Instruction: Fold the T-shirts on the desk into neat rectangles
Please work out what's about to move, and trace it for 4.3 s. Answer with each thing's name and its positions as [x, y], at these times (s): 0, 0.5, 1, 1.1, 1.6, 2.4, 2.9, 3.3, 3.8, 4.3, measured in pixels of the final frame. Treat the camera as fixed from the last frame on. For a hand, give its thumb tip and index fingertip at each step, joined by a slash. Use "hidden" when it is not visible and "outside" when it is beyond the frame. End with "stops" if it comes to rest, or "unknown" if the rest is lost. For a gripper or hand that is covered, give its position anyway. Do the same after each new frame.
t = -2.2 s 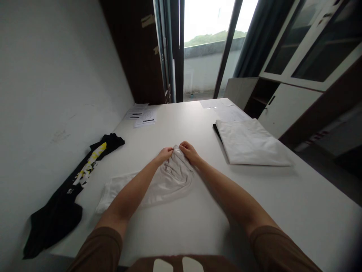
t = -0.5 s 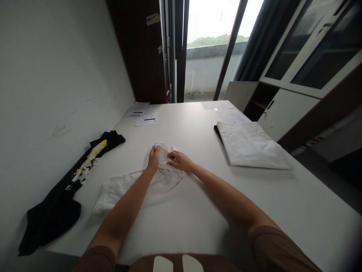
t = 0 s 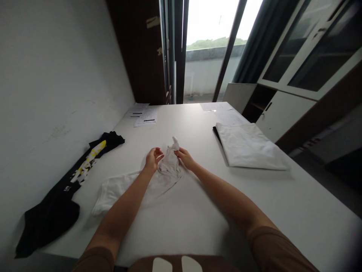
left hand: [156, 148]/[159, 149] [162, 148]/[163, 147] [159, 145]/[160, 142] [160, 145]/[161, 144] [154, 146]/[154, 147] [168, 152]/[168, 154] [154, 146]/[153, 149] [158, 152]/[155, 153] [168, 156]/[168, 150] [161, 150]/[159, 156]
right hand: [174, 152]/[174, 152] [182, 145]/[178, 148] [176, 148]/[178, 150] [172, 153]/[175, 155] [183, 146]/[185, 147] [179, 150]/[179, 148] [182, 148]/[186, 147] [188, 145]/[191, 143] [183, 150]/[182, 146] [181, 148]/[181, 148]

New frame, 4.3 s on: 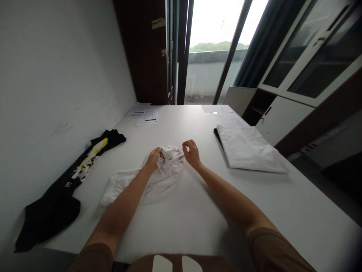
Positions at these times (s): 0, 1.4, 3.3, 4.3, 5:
white T-shirt: [159, 178] [163, 161] [174, 101] [161, 189] [168, 184]
left hand: [163, 149]/[161, 155] [148, 145]/[147, 150] unknown
right hand: [182, 148]/[183, 148] [206, 133]/[205, 138] outside [182, 155]/[182, 150] [188, 148]/[187, 142]

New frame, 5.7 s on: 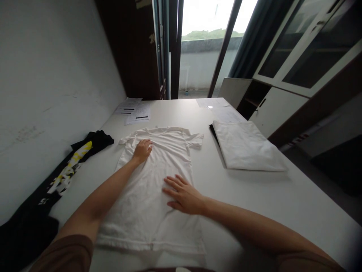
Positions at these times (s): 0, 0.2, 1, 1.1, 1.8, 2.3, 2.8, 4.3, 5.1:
white T-shirt: [156, 185] [155, 186] [157, 194] [157, 192] [160, 184] [161, 186] [160, 186] [159, 188] [165, 186]
left hand: [151, 147]/[153, 145] [149, 167]/[152, 163] [137, 171]/[137, 162] [138, 162]/[138, 154] [144, 134]/[143, 129] [148, 135]/[148, 133] [149, 136]/[149, 132] [156, 135]/[157, 135] [159, 130]/[159, 128]
right hand: [168, 205]/[163, 191] [177, 226]/[169, 200] [182, 167]/[181, 169] [177, 153]/[176, 155] [171, 133]/[172, 126] [172, 133]/[170, 131] [169, 137]/[169, 136] [175, 132]/[174, 133] [185, 134]/[186, 132]

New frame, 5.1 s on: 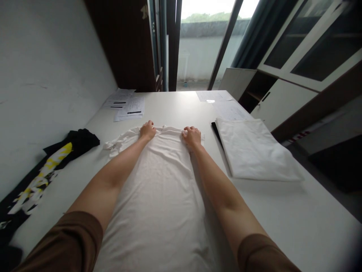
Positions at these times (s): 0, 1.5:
white T-shirt: [159, 193] [146, 208]
left hand: [153, 128]/[153, 126] outside
right hand: [183, 132]/[184, 130] [198, 136]/[195, 133]

